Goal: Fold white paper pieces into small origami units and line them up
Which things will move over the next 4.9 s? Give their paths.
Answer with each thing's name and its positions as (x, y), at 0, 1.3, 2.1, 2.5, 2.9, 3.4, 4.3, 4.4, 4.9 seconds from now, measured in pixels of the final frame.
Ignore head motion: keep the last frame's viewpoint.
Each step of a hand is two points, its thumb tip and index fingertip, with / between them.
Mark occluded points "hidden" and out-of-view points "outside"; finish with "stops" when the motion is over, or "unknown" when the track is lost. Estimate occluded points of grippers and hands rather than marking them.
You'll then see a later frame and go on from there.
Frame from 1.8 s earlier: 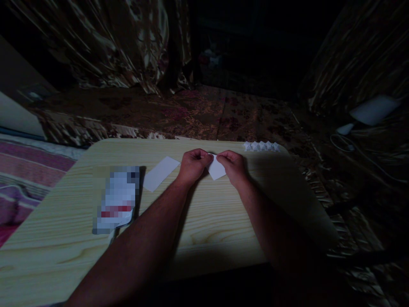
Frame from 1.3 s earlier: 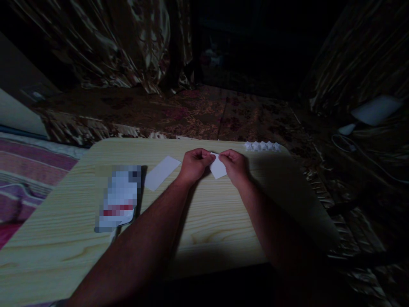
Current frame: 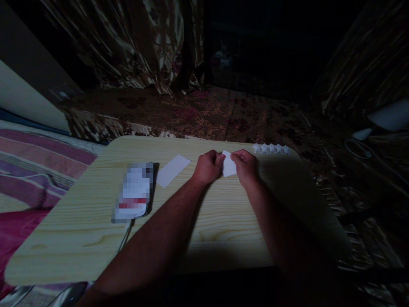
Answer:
folded white paper piece: (229, 165) (221, 164) (216, 165) (217, 163) (221, 166) (216, 162) (223, 170) (223, 170) (220, 166)
left hand: (225, 155)/(220, 162) (227, 159)/(223, 157) (223, 157)/(221, 157) (212, 147)/(214, 151) (224, 160)/(223, 160) (216, 153)/(215, 154) (222, 161)/(220, 162) (221, 159)/(219, 161) (221, 156)/(219, 157)
right hand: (232, 154)/(232, 156) (227, 158)/(228, 158) (224, 157)/(225, 160) (227, 157)/(228, 160) (226, 161)/(226, 161) (230, 158)/(229, 159) (229, 160)/(229, 161) (230, 159)/(230, 160) (226, 158)/(227, 161)

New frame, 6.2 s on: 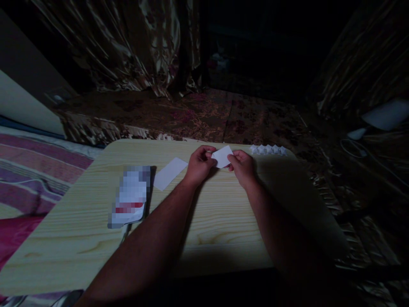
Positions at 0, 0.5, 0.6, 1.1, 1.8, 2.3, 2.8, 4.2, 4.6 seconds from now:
left hand: (217, 161)/(215, 150) (216, 155)/(213, 155) (216, 156)/(213, 156) (217, 159)/(216, 152) (215, 154)/(212, 160) (216, 157)/(212, 162) (220, 158)/(217, 155) (223, 161)/(221, 158) (223, 161)/(221, 158)
right hand: (227, 155)/(228, 157) (221, 160)/(224, 159) (221, 161)/(223, 159) (224, 158)/(222, 158) (224, 161)/(218, 154) (225, 161)/(219, 153) (219, 163)/(221, 160) (223, 159)/(224, 159) (223, 158)/(224, 159)

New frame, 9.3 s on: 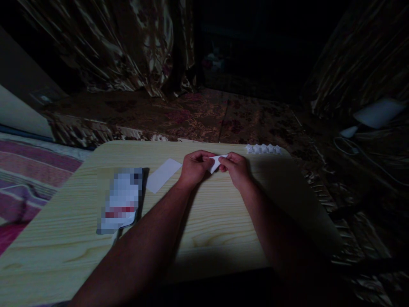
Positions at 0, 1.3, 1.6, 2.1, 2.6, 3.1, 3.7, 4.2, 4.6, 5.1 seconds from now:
folded white paper piece: (216, 162) (216, 162) (216, 161) (215, 160) (214, 159) (212, 157) (212, 155) (210, 154) (212, 152) (206, 155)
left hand: (216, 160)/(215, 157) (215, 159)/(213, 156) (214, 159)/(212, 156) (213, 158)/(211, 155) (212, 157)/(209, 153) (210, 156)/(207, 152) (209, 155)/(206, 151) (208, 154)/(205, 149) (209, 156)/(205, 151) (214, 162)/(212, 160)
right hand: (220, 158)/(223, 162) (219, 157)/(221, 164) (218, 157)/(221, 163) (214, 160)/(216, 164) (212, 162)/(216, 167) (210, 163)/(213, 168) (208, 165)/(209, 168) (210, 162)/(210, 168) (213, 159)/(214, 164) (212, 165)/(213, 170)

